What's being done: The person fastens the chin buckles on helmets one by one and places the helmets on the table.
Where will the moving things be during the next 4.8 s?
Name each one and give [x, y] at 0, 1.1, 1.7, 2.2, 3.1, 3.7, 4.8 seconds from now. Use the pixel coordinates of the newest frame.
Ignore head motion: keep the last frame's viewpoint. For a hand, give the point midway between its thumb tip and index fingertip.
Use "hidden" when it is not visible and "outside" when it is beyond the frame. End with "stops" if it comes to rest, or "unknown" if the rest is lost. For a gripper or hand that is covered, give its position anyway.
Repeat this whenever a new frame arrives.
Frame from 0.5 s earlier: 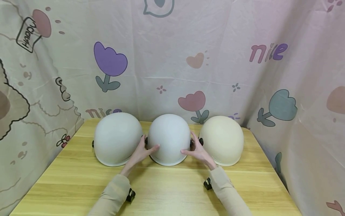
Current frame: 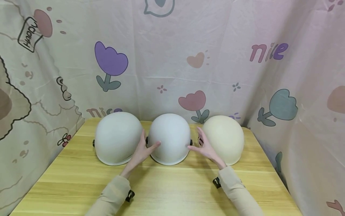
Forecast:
cream helmet with black lining: [223, 140] [223, 140] [223, 140] [221, 140] [221, 145] [222, 147] [223, 148]
left hand: [147, 136] [182, 130] [196, 137] [201, 140] stops
right hand: [190, 137] [223, 128] [225, 128] [225, 130] [226, 135] [225, 135] [230, 133]

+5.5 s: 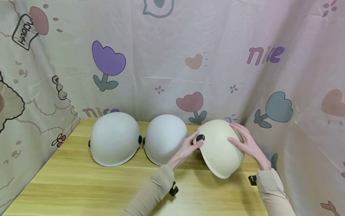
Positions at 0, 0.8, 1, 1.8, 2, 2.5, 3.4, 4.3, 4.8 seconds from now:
cream helmet with black lining: [220, 148] [219, 147] [219, 147] [218, 146] [219, 146] [221, 145] [225, 145] [228, 147] [229, 148]
left hand: [199, 135] [200, 131] [199, 130] [197, 126] [199, 125] [202, 124] [200, 129] [201, 137] [202, 143]
right hand: [228, 133] [226, 130] [226, 130] [228, 130] [227, 129] [226, 128] [232, 127] [231, 127] [231, 130]

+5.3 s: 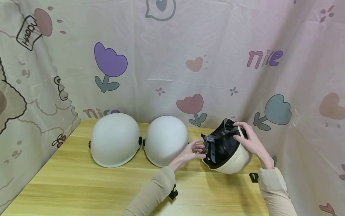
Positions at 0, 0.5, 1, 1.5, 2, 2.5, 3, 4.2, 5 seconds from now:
cream helmet with black lining: [227, 147] [225, 145] [223, 144] [220, 144] stops
left hand: [201, 148] [200, 148] [198, 148] [197, 143] [197, 139] stops
right hand: [233, 131] [235, 134] [236, 136] [235, 142] [237, 147] [235, 148] [233, 146] [221, 142] [219, 147]

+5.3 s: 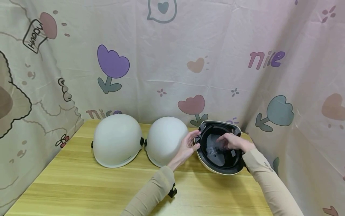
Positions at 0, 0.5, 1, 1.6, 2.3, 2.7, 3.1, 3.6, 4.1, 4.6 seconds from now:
right hand: [220, 146] [221, 144] [218, 145] [218, 146] [227, 139] [227, 143] [225, 143] [224, 145] [223, 144] [226, 146]

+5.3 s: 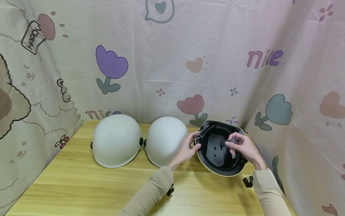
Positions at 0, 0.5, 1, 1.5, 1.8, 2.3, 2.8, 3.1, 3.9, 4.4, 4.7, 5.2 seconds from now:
left hand: [198, 140] [198, 136] [195, 134] [194, 130] [191, 127] [193, 127] [193, 128] [192, 129] [195, 133] [195, 137] [197, 138] [199, 139]
right hand: [226, 144] [226, 142] [224, 140] [225, 141] [225, 141] [225, 141] [227, 140] [232, 136] [232, 138] [231, 140] [228, 142] [227, 144]

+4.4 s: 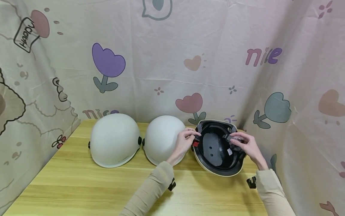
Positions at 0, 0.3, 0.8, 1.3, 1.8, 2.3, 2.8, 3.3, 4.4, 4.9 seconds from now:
left hand: [194, 136] [195, 138] [198, 138] [199, 133] [201, 138] [200, 141] [203, 141] [201, 138] [204, 142] [202, 140]
right hand: [229, 139] [227, 140] [226, 142] [224, 143] [223, 143] [222, 143] [223, 144] [222, 144] stops

